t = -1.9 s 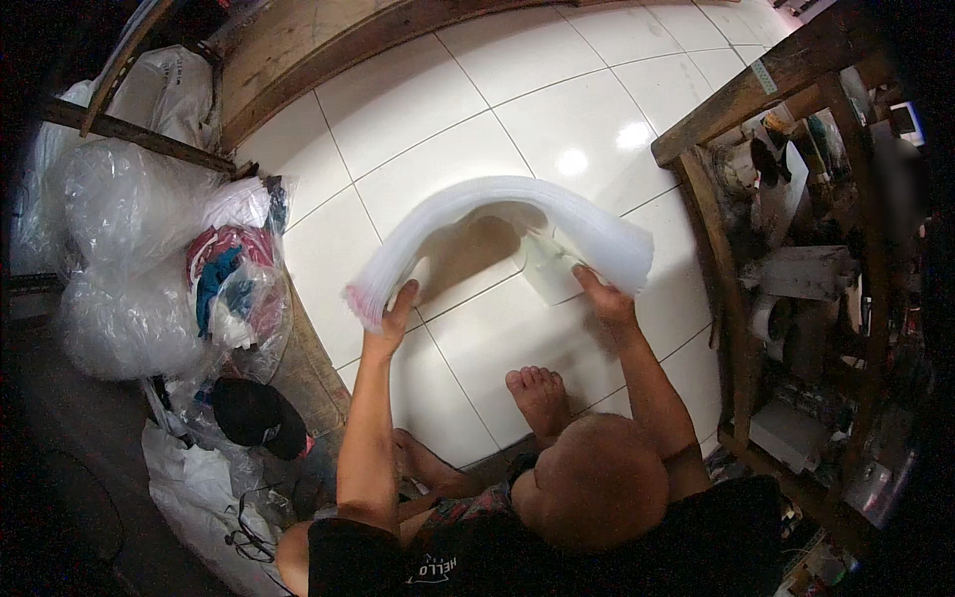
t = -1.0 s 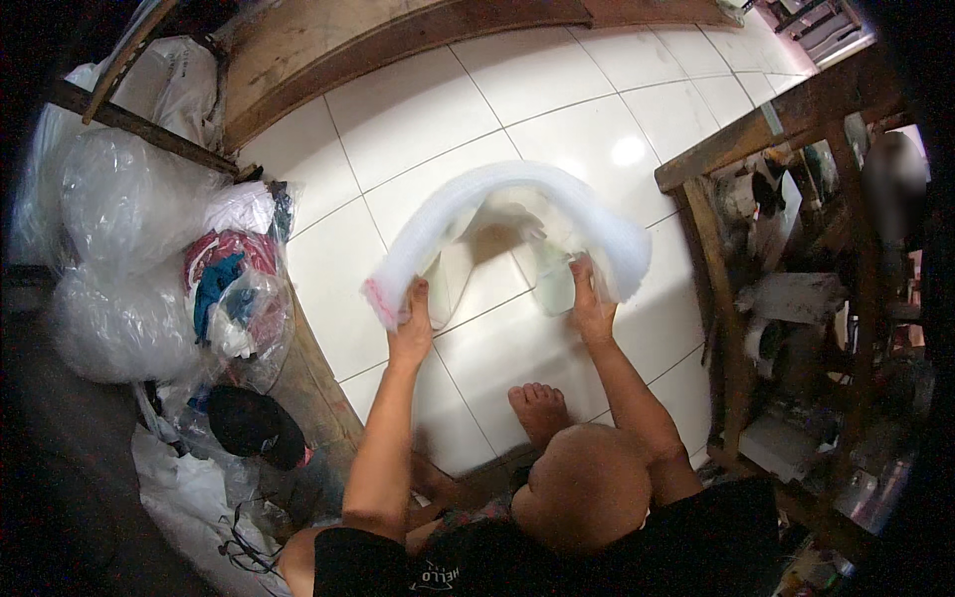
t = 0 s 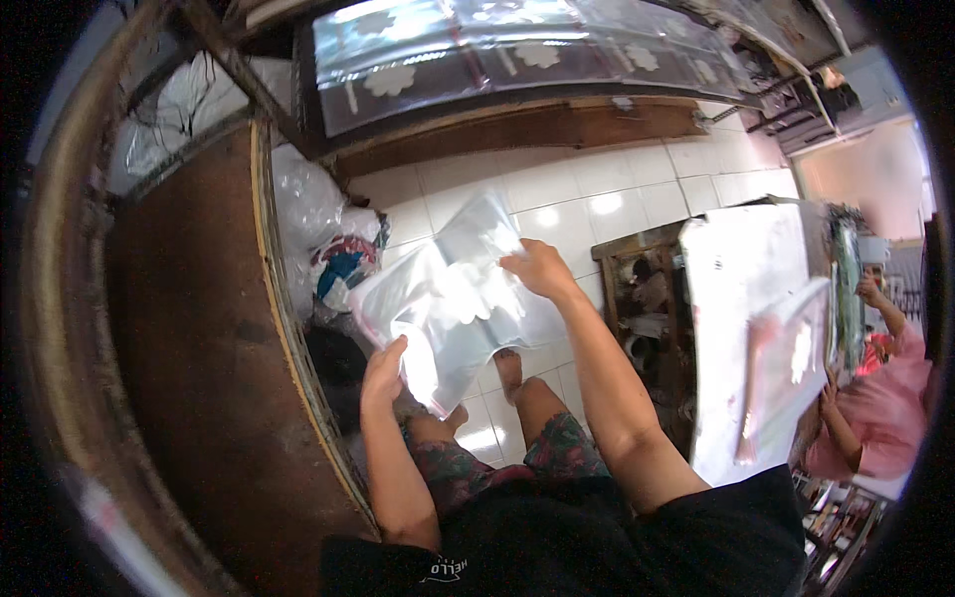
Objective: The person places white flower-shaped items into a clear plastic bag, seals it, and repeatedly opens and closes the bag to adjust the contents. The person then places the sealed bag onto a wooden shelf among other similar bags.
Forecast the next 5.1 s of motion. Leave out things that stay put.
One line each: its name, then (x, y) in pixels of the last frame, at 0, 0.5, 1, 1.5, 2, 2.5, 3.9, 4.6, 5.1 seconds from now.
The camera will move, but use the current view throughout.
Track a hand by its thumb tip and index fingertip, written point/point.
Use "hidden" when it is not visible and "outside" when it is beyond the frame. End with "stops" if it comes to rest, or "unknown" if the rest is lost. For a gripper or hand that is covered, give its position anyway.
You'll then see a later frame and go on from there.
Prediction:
stack of clear flower-printed plastic bags: (452, 301) (566, 305) (803, 397) (811, 401) (805, 370) (786, 361) (770, 356) stops
left hand: (402, 336)/(408, 334) (372, 352)/(385, 344) (654, 418)/(656, 405) (778, 437)/(773, 435) (780, 397)/(770, 394) (769, 386)/(755, 382) (756, 367)/(736, 372) (760, 390)/(740, 375) (753, 394)/(738, 394)
right hand: (503, 261)/(519, 249) (716, 291)/(706, 259) (881, 383)/(873, 356) (860, 372)/(857, 364) (849, 339)/(842, 338) (825, 332)/(817, 324) (809, 320)/(805, 319) (807, 312)/(802, 310) (803, 309)/(800, 309)

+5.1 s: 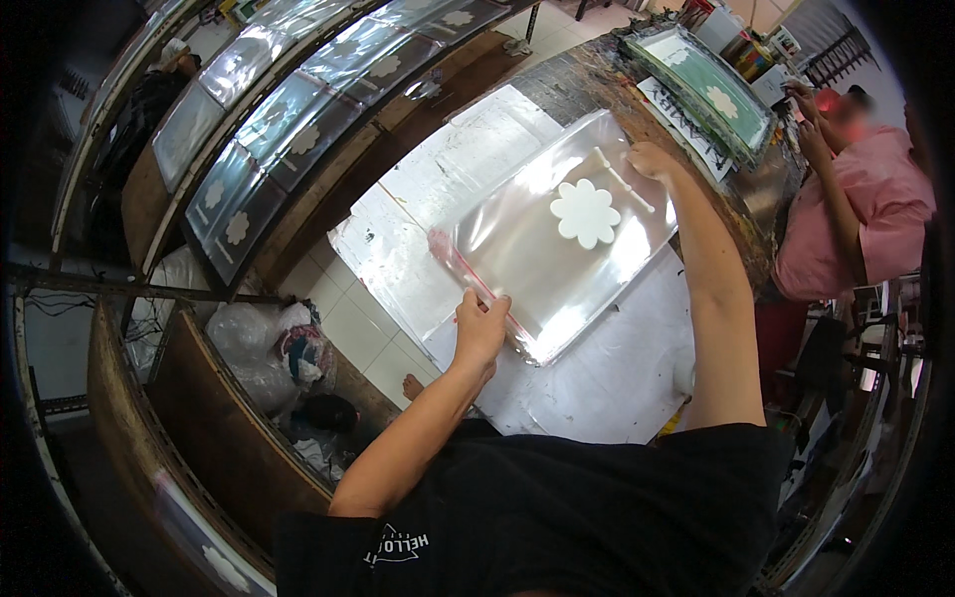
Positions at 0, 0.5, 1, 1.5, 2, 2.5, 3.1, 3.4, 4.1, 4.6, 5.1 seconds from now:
left hand: (505, 298)/(495, 305) (494, 305)/(450, 275) (494, 300)/(449, 267) (494, 297)/(451, 266) (494, 298)/(450, 269) (494, 295)/(449, 269) (489, 290)/(449, 271) (493, 303)/(444, 280) (504, 288)/(474, 276) (448, 223)/(423, 201) (530, 201)/(523, 192)
right hand: (621, 156)/(629, 156) (535, 279)/(549, 235) (517, 292)/(531, 256) (526, 280)/(546, 235) (537, 287)/(553, 226) (541, 278)/(549, 231) (538, 292)/(550, 231) (566, 229)/(588, 183) (610, 151)/(624, 157) (696, 205)/(688, 213) (637, 256)/(631, 249)

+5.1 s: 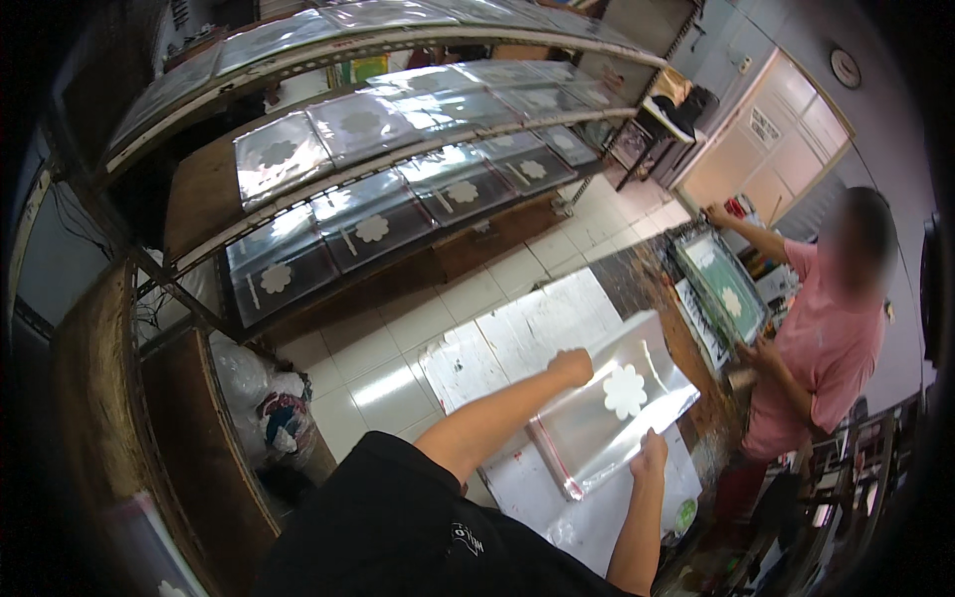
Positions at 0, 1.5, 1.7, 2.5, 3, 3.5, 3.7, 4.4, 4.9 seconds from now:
stack of clear flower-printed plastic bags: (612, 406) (542, 357) hidden hidden hidden hidden hidden hidden hidden
stack of clear flower-printed plastic bags: (152, 560) (152, 560) (152, 560) (152, 560) (152, 560) (184, 593) (188, 591) stops
left hand: (584, 370)/(577, 360) (227, 316)/(232, 308) (177, 253)/(180, 242) (165, 379)/(159, 373) unknown
right hand: (649, 426)/(645, 420) (360, 172)/(353, 161) (285, 118)/(277, 109) (128, 194)/(119, 201) (114, 392)/(111, 400) (134, 512)/(117, 495) (135, 510)/(117, 490) (171, 519)/(147, 509) (176, 519)/(147, 509)

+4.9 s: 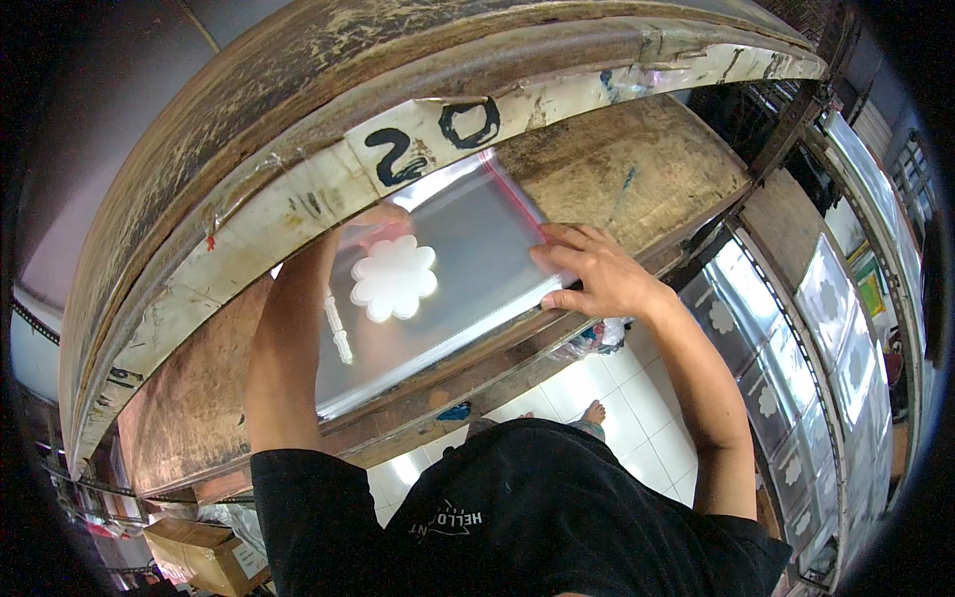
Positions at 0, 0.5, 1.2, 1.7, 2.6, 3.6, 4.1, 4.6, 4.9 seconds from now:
stack of clear flower-printed plastic bags: (424, 281) (422, 278) (427, 275) (426, 272) (651, 286) (576, 436) (609, 439) (619, 434) (604, 437)
left hand: (402, 218)/(378, 185) (405, 225)/(388, 205) (400, 219)/(386, 193) (395, 212)/(387, 173) (635, 239)/(621, 218) (567, 422)/(564, 422) (590, 430)/(594, 418) (597, 423)/(599, 417) (592, 433)/(594, 427)
right hand: (551, 305)/(542, 253) (549, 305)/(545, 252) (549, 304)/(549, 246) (599, 319)/(604, 301) (669, 349)/(652, 334) (585, 454)/(584, 453) (598, 454)/(602, 455) (608, 452)/(612, 449) (597, 455)/(603, 455)

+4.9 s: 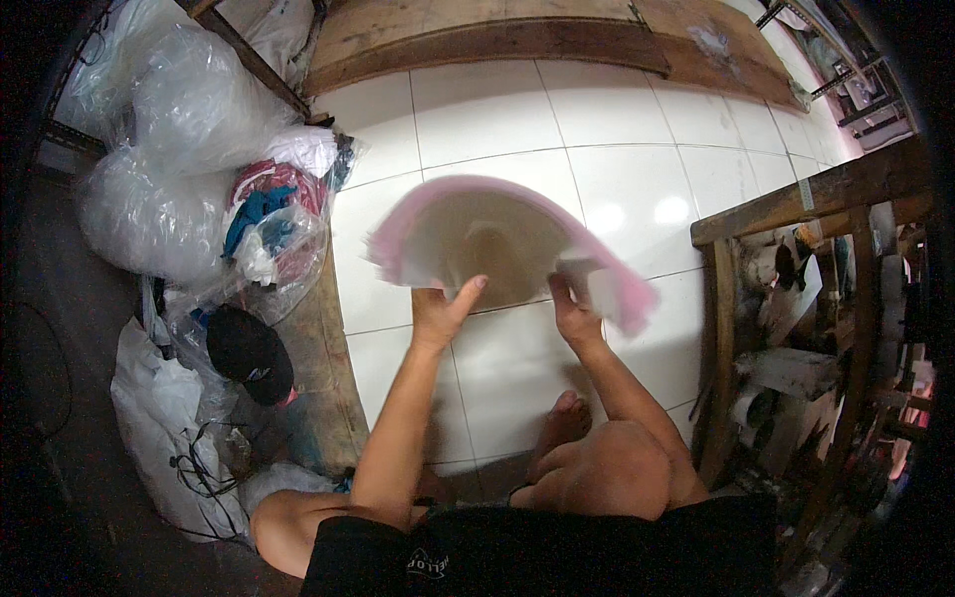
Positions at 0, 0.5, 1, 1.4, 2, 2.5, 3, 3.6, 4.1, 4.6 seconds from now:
stack of clear flower-printed plastic bags: (504, 239) (535, 214) (538, 217) (542, 211) (551, 224) (521, 211) (518, 295) (522, 300) (545, 306) (556, 301)
left hand: (476, 270)/(467, 258) (489, 269)/(473, 259) (482, 262)/(479, 264) (488, 267)/(479, 262) (497, 268)/(492, 267) (478, 264)/(478, 262) (493, 319)/(508, 316) (473, 317)/(481, 310) (458, 278)/(465, 287) (470, 320)/(469, 294)
right hand: (551, 273)/(556, 256) (560, 264)/(566, 248) (566, 259)/(566, 251) (567, 263)/(568, 254) (571, 271)/(572, 259) (588, 249)/(586, 244) (602, 267)/(618, 247) (597, 345)/(596, 345) (625, 339)/(629, 327) (636, 327)/(645, 302)

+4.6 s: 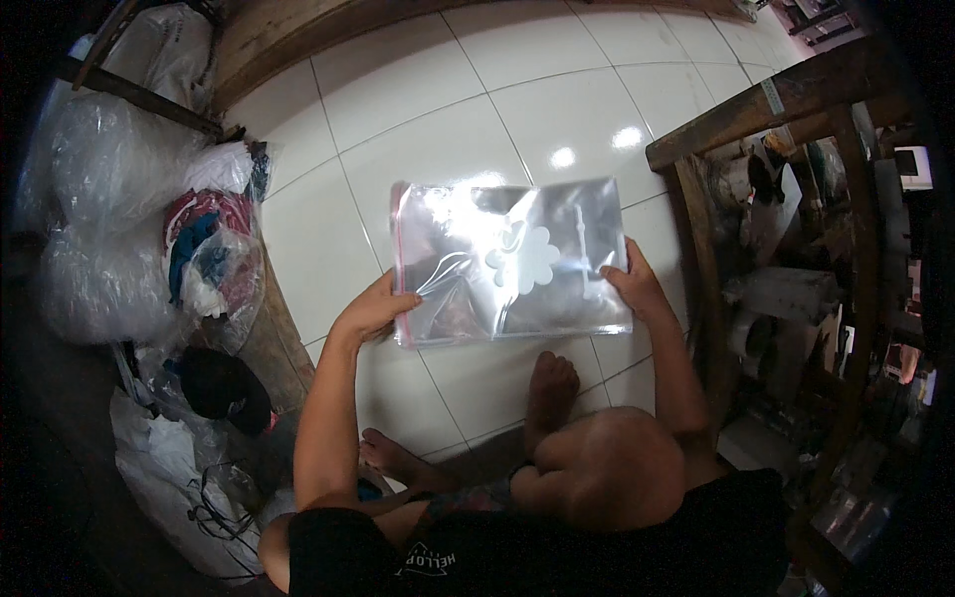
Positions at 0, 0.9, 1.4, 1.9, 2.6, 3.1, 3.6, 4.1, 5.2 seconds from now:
stack of clear flower-printed plastic bags: (510, 260) (506, 268) (507, 269) (495, 258) (494, 261) (499, 262) (501, 262) (490, 266) (477, 276)
left hand: (421, 301)/(417, 273) (428, 331)/(424, 304) (420, 336)/(422, 311) (407, 317)/(404, 298) (413, 323)/(412, 314) (412, 323)/(409, 309) (411, 297)/(404, 307) (424, 295)/(423, 285) (465, 296)/(444, 280)
right hand: (606, 271)/(612, 241) (602, 273)/(605, 236) (611, 285)/(611, 266) (602, 283)/(600, 260) (597, 293)/(601, 258) (604, 291)/(604, 264) (601, 267)/(608, 260) (582, 275)/(589, 231) (506, 275)/(528, 238)

